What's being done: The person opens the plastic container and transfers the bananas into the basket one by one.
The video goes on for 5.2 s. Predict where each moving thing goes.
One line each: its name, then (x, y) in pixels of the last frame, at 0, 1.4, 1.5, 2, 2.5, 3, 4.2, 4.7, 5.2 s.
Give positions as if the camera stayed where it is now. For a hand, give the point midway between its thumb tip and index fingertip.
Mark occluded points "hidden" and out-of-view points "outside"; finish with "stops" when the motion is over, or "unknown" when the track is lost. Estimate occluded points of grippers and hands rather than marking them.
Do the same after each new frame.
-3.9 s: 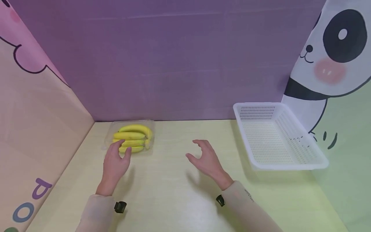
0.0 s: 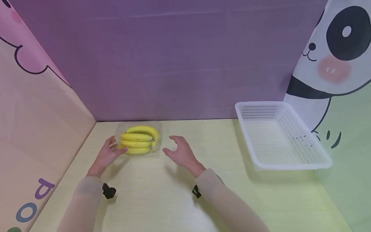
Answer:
clear plastic clamshell container of bananas: (138, 139) (148, 141) (149, 141) (154, 141) (157, 141) (162, 142) (173, 143) (179, 144) (182, 146)
left hand: (118, 140) (128, 143) (128, 143) (133, 143) (138, 142) (141, 143) (152, 145) (157, 146) (161, 147)
right hand: (163, 142) (160, 140) (161, 140) (166, 140) (170, 139) (174, 141) (185, 143) (191, 144) (195, 145)

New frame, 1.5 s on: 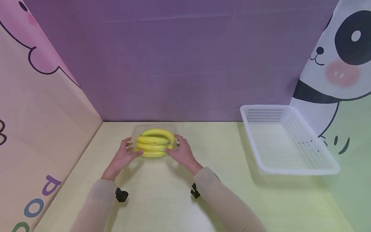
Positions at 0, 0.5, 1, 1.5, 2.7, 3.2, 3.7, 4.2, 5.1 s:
clear plastic clamshell container of bananas: (154, 142) (159, 141) (162, 142) (166, 142) (177, 144) (183, 146) (186, 147) (191, 148) (196, 151)
left hand: (134, 143) (138, 143) (143, 142) (146, 143) (157, 146) (162, 146) (165, 148) (170, 148) (173, 152)
right hand: (166, 141) (170, 141) (174, 140) (178, 142) (189, 144) (195, 145) (199, 147) (204, 149) (208, 152)

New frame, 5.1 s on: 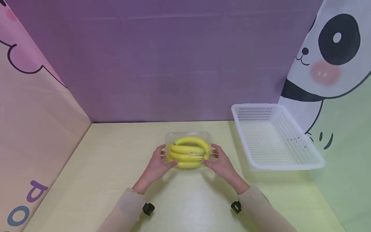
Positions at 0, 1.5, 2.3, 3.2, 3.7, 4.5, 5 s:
clear plastic clamshell container of bananas: (189, 151) (192, 154) (192, 156) stops
left hand: (166, 152) (170, 156) (170, 158) (170, 159) (170, 160) stops
right hand: (201, 151) (206, 155) (206, 157) (206, 158) (207, 159) (207, 160) (204, 160)

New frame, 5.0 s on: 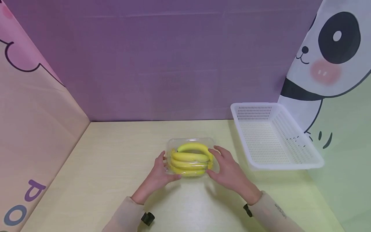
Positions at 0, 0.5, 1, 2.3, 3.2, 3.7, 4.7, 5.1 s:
right hand: (203, 159) (198, 160) (197, 162) (197, 162) (199, 159) (198, 158) (198, 150) (198, 147)

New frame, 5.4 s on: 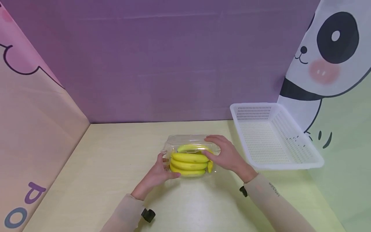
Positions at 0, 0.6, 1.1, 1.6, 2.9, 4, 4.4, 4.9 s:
right hand: (198, 146) (200, 143) (203, 140) (205, 135) (207, 124) (209, 121) (209, 122) (209, 125)

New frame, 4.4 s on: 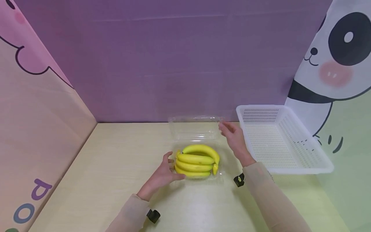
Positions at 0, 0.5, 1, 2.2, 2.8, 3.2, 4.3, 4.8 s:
right hand: (214, 123) (214, 127) (214, 129) (208, 135) (201, 141) (196, 145) (189, 158) (187, 161)

